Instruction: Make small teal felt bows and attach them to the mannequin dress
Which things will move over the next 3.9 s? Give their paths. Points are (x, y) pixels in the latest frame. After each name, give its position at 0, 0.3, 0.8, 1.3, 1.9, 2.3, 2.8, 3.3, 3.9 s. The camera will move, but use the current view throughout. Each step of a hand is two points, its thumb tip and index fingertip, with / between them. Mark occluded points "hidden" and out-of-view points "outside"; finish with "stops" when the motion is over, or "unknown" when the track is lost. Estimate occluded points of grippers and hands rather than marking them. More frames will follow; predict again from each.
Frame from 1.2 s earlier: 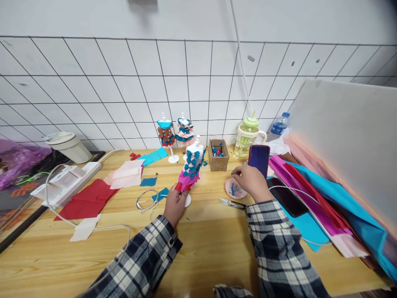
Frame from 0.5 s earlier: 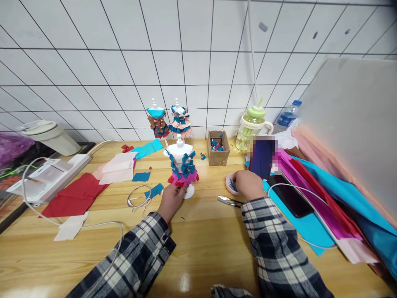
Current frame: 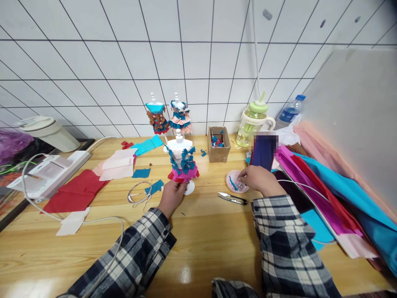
mini mannequin with teal bows and magenta skirt: (182, 162) (182, 162) (182, 162) (181, 162) (181, 162) (181, 163) (188, 160) (192, 167) (199, 173)
left hand: (186, 181)/(186, 188) (187, 181)/(186, 188) (187, 181)/(186, 188) (187, 181)/(187, 185) (187, 181)/(187, 185) (187, 181)/(187, 187) (188, 183)/(188, 186) (192, 192)/(192, 200) (195, 197)/(195, 204)
right hand: (242, 179)/(239, 178) (243, 177)/(242, 177) (244, 187)/(243, 185) (242, 181)/(236, 179) (241, 182)/(240, 180) (243, 178)/(244, 177) (238, 169)/(237, 167) (215, 166)/(216, 167) (211, 167)/(209, 168)

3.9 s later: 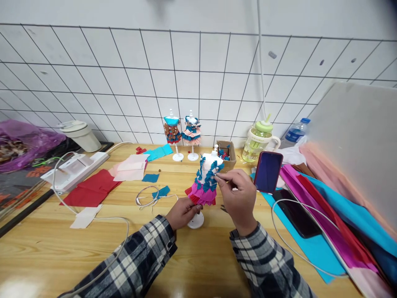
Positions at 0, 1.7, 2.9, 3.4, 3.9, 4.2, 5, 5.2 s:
mini mannequin with teal bows and magenta skirt: (205, 183) (193, 170) stops
left hand: (200, 206)/(199, 213) (194, 193)/(194, 199) stops
right hand: (219, 177)/(216, 177) (245, 192)/(251, 197) (248, 199)/(247, 197) (251, 198)/(248, 195) (247, 202)/(241, 197) (247, 203)/(241, 194) (236, 190)/(230, 186) (237, 188)/(231, 190)

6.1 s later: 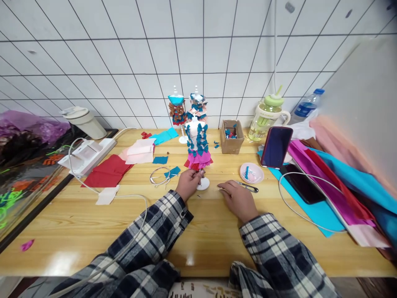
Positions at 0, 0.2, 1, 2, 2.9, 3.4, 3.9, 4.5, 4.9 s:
mini mannequin with teal bows and magenta skirt: (198, 149) (198, 149) (205, 163) (215, 173) (215, 170) (214, 165) (197, 161) (194, 142) (198, 133)
left hand: (203, 171)/(203, 178) (204, 172)/(203, 178) (209, 187)/(207, 196) (215, 199)/(211, 207) (212, 198)/(214, 201) (208, 193)/(207, 199) (203, 184)/(206, 190) (199, 159)/(199, 165) (202, 151)/(201, 156)
right hand: (222, 190)/(217, 186) (221, 191)/(218, 191) (232, 147)/(233, 143) (221, 155)/(220, 153) (222, 154)/(222, 152) (222, 155)/(225, 156) (234, 168)/(231, 170) (234, 175)/(233, 180) (231, 177)/(231, 182)

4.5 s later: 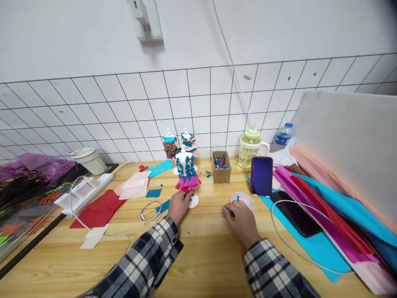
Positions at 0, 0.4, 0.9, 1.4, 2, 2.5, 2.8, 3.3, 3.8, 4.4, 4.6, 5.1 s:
mini mannequin with teal bows and magenta skirt: (187, 174) (191, 165) (194, 163) (193, 169) (192, 169) (191, 168) (193, 166) (197, 167) (160, 182) (169, 184) (175, 184) (170, 193)
red pleated ruffle piece: hidden hidden hidden (201, 179) (197, 183) (193, 183) (186, 181) (184, 181) (184, 181) (187, 182) (188, 186) (199, 203)
left hand: (191, 191)/(192, 197) (195, 182)/(195, 187) (197, 180)/(198, 183) (194, 185)/(196, 185) (194, 186)/(198, 185) (196, 185)/(197, 187) (199, 185)/(200, 186) (200, 187)/(199, 187) (175, 209)/(170, 213) (177, 213)/(178, 207) (174, 209)/(179, 209) (174, 211)/(177, 215)
right hand: (225, 208)/(225, 213) (222, 210)/(223, 215) (221, 210)/(222, 215) (221, 211)/(222, 216) (225, 213)/(226, 216) (232, 217)/(229, 213) (229, 218)/(227, 218) (227, 217)/(224, 215) (202, 200)/(199, 196) (188, 188)/(186, 188) (190, 186)/(191, 187) (202, 197)/(202, 198)

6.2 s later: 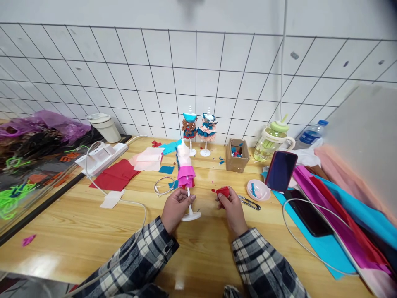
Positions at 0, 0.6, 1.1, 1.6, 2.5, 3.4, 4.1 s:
mini mannequin with teal bows and magenta skirt: (185, 171) (186, 170) (198, 176) (202, 178) (205, 179) (204, 178) (200, 178)
red pleated ruffle piece: (223, 192) (222, 192) (202, 196) (203, 192) (203, 194) stops
left hand: (197, 196)/(190, 197) (192, 191)/(191, 194) (203, 201)/(199, 209) (205, 204)/(204, 209) (207, 207)/(207, 212) (208, 205)/(204, 215) (204, 203)/(204, 207)
right hand: (219, 193)/(220, 194) (220, 193)/(220, 192) (206, 196)/(201, 190) (208, 193)/(205, 188) (209, 194)/(207, 188) (211, 196)/(209, 190) (211, 199)/(210, 197)

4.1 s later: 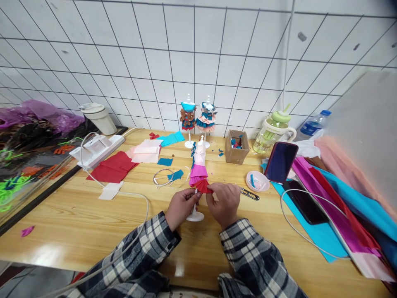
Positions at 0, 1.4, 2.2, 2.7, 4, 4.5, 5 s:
mini mannequin with teal bows and magenta skirt: (198, 169) (198, 172) (196, 175) (195, 174) (204, 178) (205, 178) (199, 175)
red pleated ruffle piece: (202, 186) (215, 187) (213, 191) (229, 183) (208, 194) (204, 195) (222, 188)
left hand: (203, 193)/(202, 198) (202, 196)/(193, 204) (196, 190)/(194, 210) (195, 187)/(195, 205) (205, 202)/(202, 207) (207, 205)/(201, 208) (204, 198)/(199, 202)
right hand: (210, 190)/(209, 188) (211, 188)/(209, 181) (210, 190)/(210, 184) (228, 182)/(232, 179) (212, 199)/(210, 198) (210, 197)/(207, 193) (222, 185)/(226, 183)

